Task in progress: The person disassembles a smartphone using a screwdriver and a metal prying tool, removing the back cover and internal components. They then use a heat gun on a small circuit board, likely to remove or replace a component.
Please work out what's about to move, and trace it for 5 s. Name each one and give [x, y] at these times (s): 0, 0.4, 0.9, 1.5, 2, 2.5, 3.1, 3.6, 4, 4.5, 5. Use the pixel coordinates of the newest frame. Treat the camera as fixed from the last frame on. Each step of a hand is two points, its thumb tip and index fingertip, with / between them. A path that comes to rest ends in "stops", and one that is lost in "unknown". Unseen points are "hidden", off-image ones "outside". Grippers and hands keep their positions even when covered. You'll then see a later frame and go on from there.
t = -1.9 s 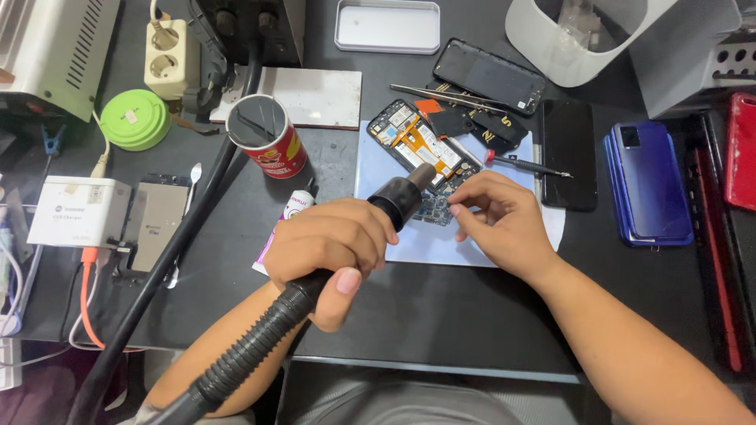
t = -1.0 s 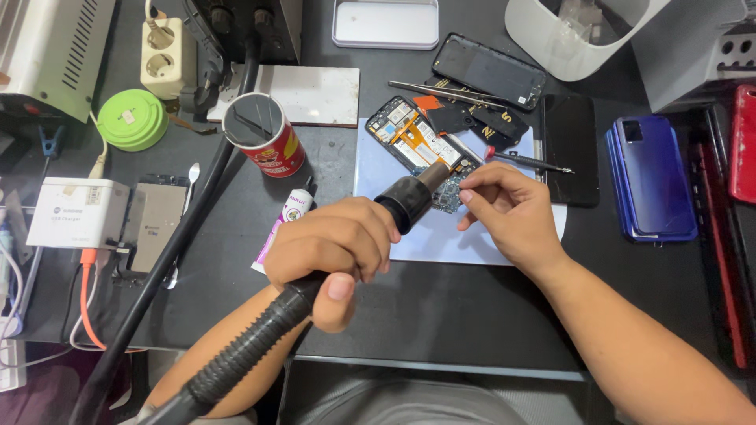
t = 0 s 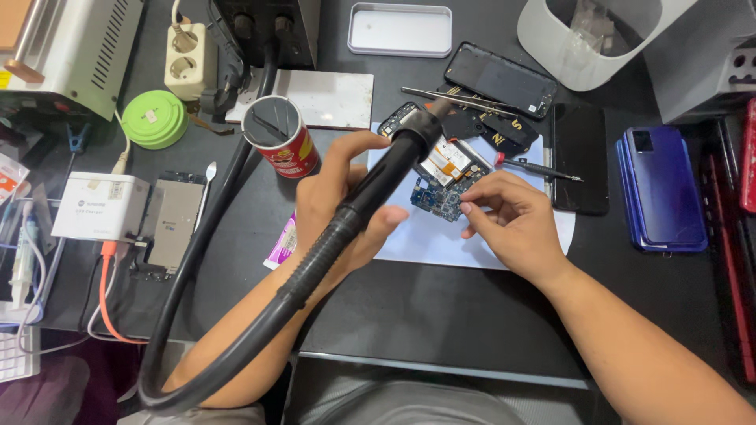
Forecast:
black hot air gun with hose: [384, 175] [390, 126] [335, 9] outside stops
small blue circuit board: [439, 198] [444, 196] [441, 201] [440, 197] [438, 197] [450, 192] [460, 188] [458, 187] [450, 189] stops
left hand: [411, 202]/[377, 144] [415, 198]/[379, 122] [331, 73]/[324, 28] [302, 21]/outside [291, 11]/outside [427, 29]/[432, 31] [459, 203]/[452, 161] [452, 205]/[447, 168] [439, 208]/[439, 176] [202, 40]/[236, 20] [234, 68]/[282, 45]
right hand: [464, 209]/[462, 199] [465, 208]/[463, 198] [464, 208]/[463, 200] [465, 206]/[464, 198] [465, 207]/[462, 199] [476, 197]/[476, 190] [490, 185]/[488, 180] [465, 210]/[470, 180] [453, 211]/[454, 187] stops

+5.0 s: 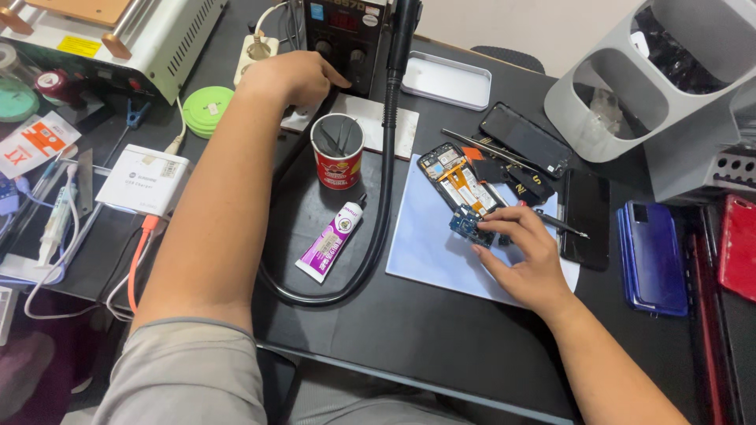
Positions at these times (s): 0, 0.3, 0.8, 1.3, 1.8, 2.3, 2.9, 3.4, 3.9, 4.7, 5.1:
small blue circuit board: [474, 227] [472, 226] [471, 227] [470, 229] [466, 229] [464, 231] [456, 234] [451, 235] stops
black power plug with cord: hidden hidden hidden hidden [275, 118] [276, 118] [285, 104] [293, 102] [282, 73] [292, 73] [285, 70]
left hand: [305, 93]/[346, 84] [313, 91]/[354, 84] [312, 91]/[354, 83] [314, 91]/[348, 85] [261, 123]/[272, 105] [253, 125]/[271, 112] [277, 121]/[282, 98] [291, 117]/[281, 96] [279, 90]/[254, 55] [277, 93]/[285, 55] [296, 88]/[280, 57]
right hand: [476, 249]/[482, 226] [475, 249]/[481, 227] [476, 251]/[480, 226] [475, 253]/[478, 230] [472, 254]/[475, 232] [471, 256]/[472, 234] [464, 258]/[466, 238] [461, 260]/[462, 240] stops

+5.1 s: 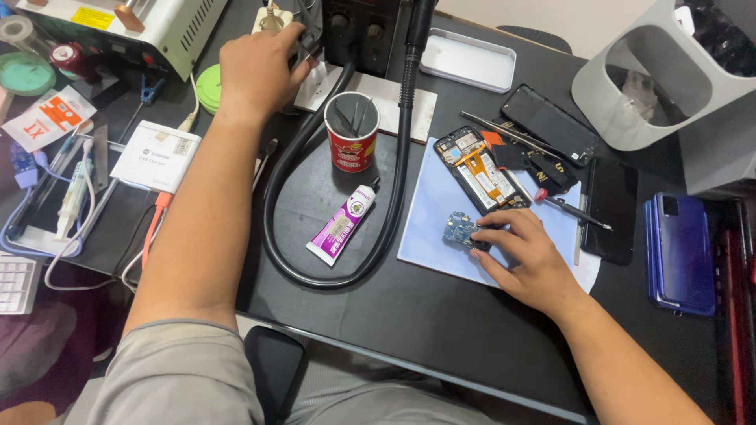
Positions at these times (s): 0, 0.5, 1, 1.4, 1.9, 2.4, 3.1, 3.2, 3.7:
black power plug with cord: [300, 47] [270, 28] [266, 9] [267, 12] [260, 15] [275, 41] [279, 52] [279, 52] [277, 47]
left hand: [310, 67]/[295, 33] [275, 42]/[262, 19] [270, 19]/[252, 9] [277, 23]/[252, 21] [273, 20]/[247, 19] [274, 36]/[259, 37] [275, 39]/[260, 36] [273, 39]/[259, 36] [268, 49]/[257, 36]
right hand: [476, 256]/[475, 237] [477, 257]/[478, 237] [475, 255]/[476, 235] [449, 238]/[453, 207] [267, 58]/[246, 2] [281, 63]/[262, 21] [283, 53]/[269, 24] stops

